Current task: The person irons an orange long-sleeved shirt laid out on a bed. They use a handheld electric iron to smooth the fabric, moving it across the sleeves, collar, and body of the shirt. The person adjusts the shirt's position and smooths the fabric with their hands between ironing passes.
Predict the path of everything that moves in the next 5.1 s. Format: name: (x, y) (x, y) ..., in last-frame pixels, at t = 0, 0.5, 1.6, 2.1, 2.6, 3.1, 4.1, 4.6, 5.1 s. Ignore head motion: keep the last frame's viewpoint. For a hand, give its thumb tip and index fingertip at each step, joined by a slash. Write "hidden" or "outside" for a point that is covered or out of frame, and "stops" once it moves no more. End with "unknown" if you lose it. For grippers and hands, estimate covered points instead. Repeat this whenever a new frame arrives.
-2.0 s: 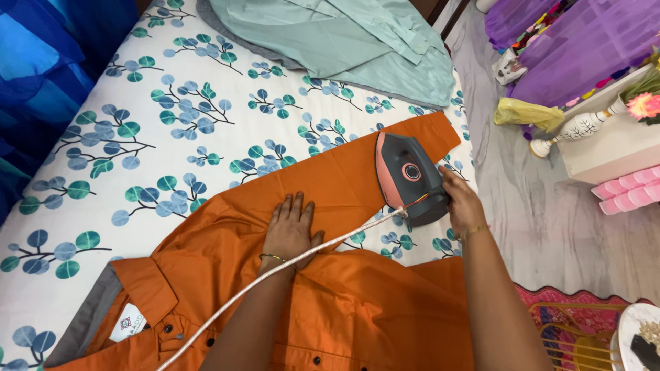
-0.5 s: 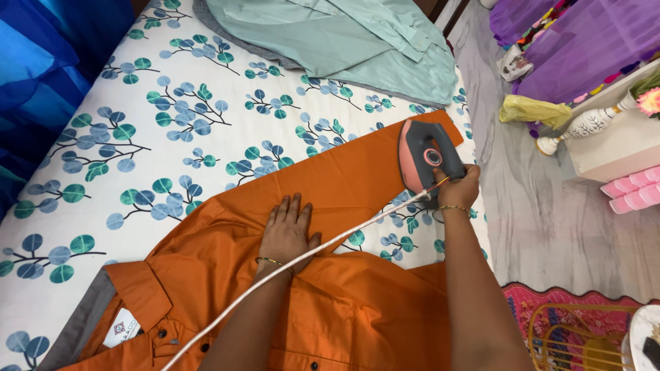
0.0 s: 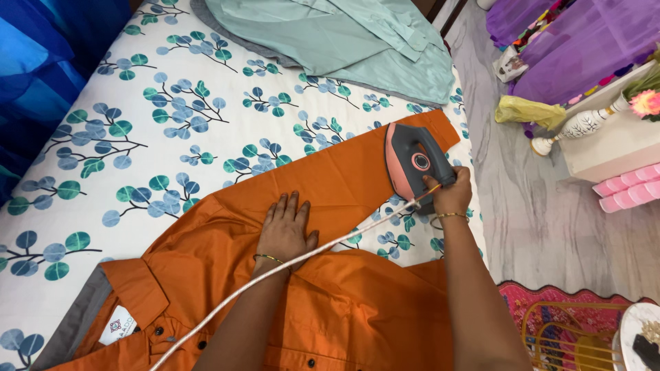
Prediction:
gray and pink electric iron: (418, 165) (392, 173) (338, 184) (315, 195) (294, 204) (271, 200) (29, 193) (5, 243) (7, 277)
left hand: (315, 232)/(304, 200) (313, 235)/(302, 203) (307, 237)/(296, 206) (294, 253)/(283, 221) (261, 284)/(251, 243) (255, 228)/(256, 211) (42, 238)/(29, 237) (10, 297)/outside (8, 333)/outside
right hand: (424, 178)/(450, 173) (400, 188)/(424, 181) (351, 204)/(369, 189) (326, 217)/(347, 199) (310, 227)/(328, 206) (283, 222)/(300, 202) (256, 364)/(255, 348) (273, 356)/(273, 343) (313, 345)/(314, 333)

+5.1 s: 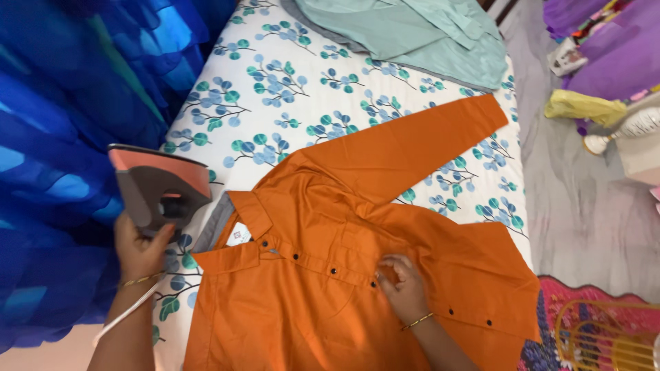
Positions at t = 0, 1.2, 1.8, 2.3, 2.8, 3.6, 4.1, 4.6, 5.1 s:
gray and pink electric iron: (161, 191) (150, 179) stops
orange long-sleeved shirt: (351, 273) (359, 261) (376, 223) (381, 196) (376, 210) (375, 224) (368, 218) (363, 240) (364, 242)
left hand: (170, 226)/(149, 210) (315, 153)/(296, 134) (296, 82)/(292, 72) (295, 57)/(292, 42) (293, 184)/(271, 145) (255, 325)/(231, 317) (216, 295)/(210, 296) (180, 318)/(171, 319) outside
right hand: (379, 274)/(380, 266) (487, 232)/(491, 207) (551, 184)/(556, 185) (571, 144)/(578, 144) (498, 210)/(520, 197) (499, 366)/(497, 358) (491, 362)/(489, 356) outside outside

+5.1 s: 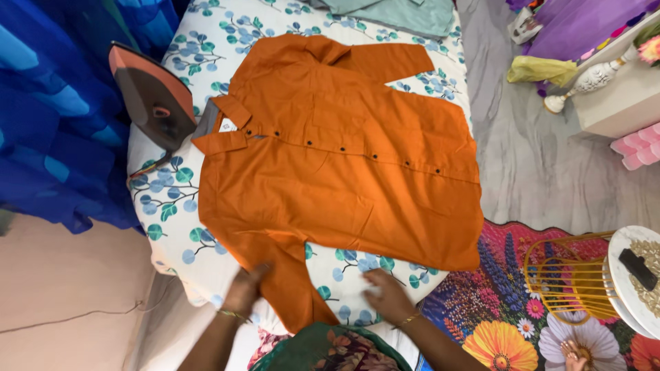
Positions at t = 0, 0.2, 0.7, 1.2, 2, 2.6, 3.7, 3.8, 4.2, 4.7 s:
orange long-sleeved shirt: (340, 160) (330, 171) (322, 181) (373, 150) (444, 111) (422, 119) (279, 36) (265, 17) (232, 8) outside
left hand: (267, 266)/(270, 265) (282, 300)/(287, 293) (220, 298)/(243, 284) (261, 283)/(274, 275) (205, 255)/(191, 260) (206, 207)/(197, 210) (216, 165)/(210, 167) stops
right hand: (364, 294)/(365, 278) (302, 332)/(295, 309) (272, 366)/(265, 356) (306, 333)/(292, 333) (427, 253)/(431, 242) (459, 247)/(456, 239) (277, 128)/(270, 119) (251, 113)/(243, 98) (234, 100)/(231, 90) (184, 128)/(184, 107)

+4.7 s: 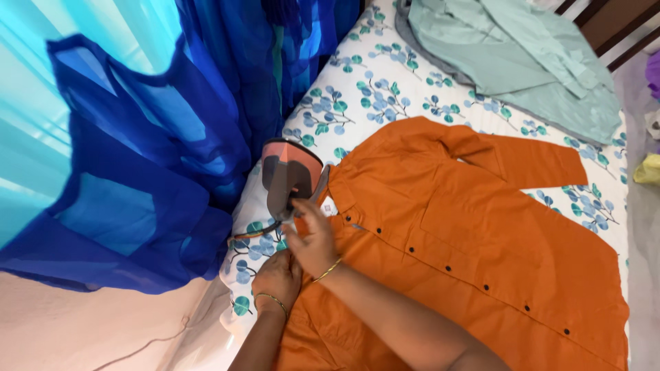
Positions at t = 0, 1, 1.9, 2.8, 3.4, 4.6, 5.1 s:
gray and pink electric iron: (290, 180) (412, 252) (390, 310) (395, 321) (391, 314) (370, 298) (348, 302)
orange long-sleeved shirt: (443, 268) (465, 335) (465, 335) (465, 335) (473, 305) (449, 280) (445, 275)
left hand: (299, 258)/(293, 254) (307, 233)/(288, 225) (294, 230)/(285, 225) (293, 308)/(289, 295) (328, 226)/(326, 219) (295, 276)/(278, 275) (289, 294)/(271, 294)
right hand: (286, 227)/(294, 205) (426, 281)/(431, 263) (384, 295)/(389, 286) outside (410, 354)/(422, 312) (392, 324)/(398, 290) (371, 324)/(372, 289)

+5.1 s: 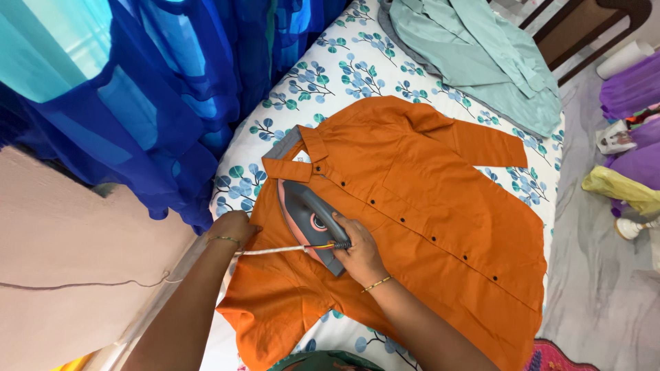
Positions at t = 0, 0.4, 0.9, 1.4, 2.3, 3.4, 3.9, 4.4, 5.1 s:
gray and pink electric iron: (312, 224) (310, 226) (312, 227) (307, 235) (339, 302) (399, 293) (407, 289) (423, 308) (421, 346)
left hand: (261, 228)/(245, 228) (255, 215)/(246, 214) (270, 176)/(263, 174) (241, 238)/(235, 235) (279, 334)/(285, 328) (339, 344)/(341, 320) (337, 343)/(342, 336) stops
right hand: (331, 243)/(335, 213) (330, 245)/(332, 215) (330, 247)/(334, 218) (331, 259)/(328, 227) (362, 321)/(361, 289) (412, 316)/(423, 288) (420, 311)/(432, 285) (435, 333)/(450, 307) outside/(450, 346)

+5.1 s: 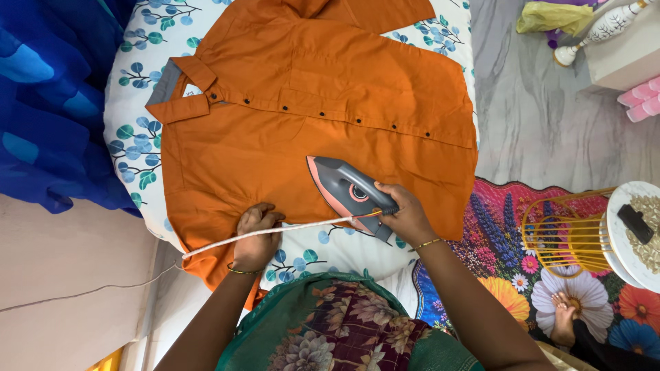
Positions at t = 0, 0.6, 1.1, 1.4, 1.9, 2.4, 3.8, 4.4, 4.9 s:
gray and pink electric iron: (351, 195) (345, 199) (365, 182) (374, 183) (393, 177) (407, 179) (427, 183) (433, 184) (430, 174)
left hand: (278, 225)/(280, 216) (273, 225)/(277, 218) (274, 225)/(277, 218) (272, 226)/(275, 219) (273, 226)/(276, 218) (272, 225)/(275, 217) (404, 225)/(398, 207) (440, 176)/(426, 150) (440, 171)/(431, 145)
right hand: (375, 212)/(375, 184) (373, 217)/(370, 189) (385, 203)/(390, 175) (389, 200)/(399, 176) (406, 196)/(418, 171) (417, 196)/(433, 175) (412, 221)/(445, 189) (435, 239)/(444, 215) (436, 235)/(441, 215)

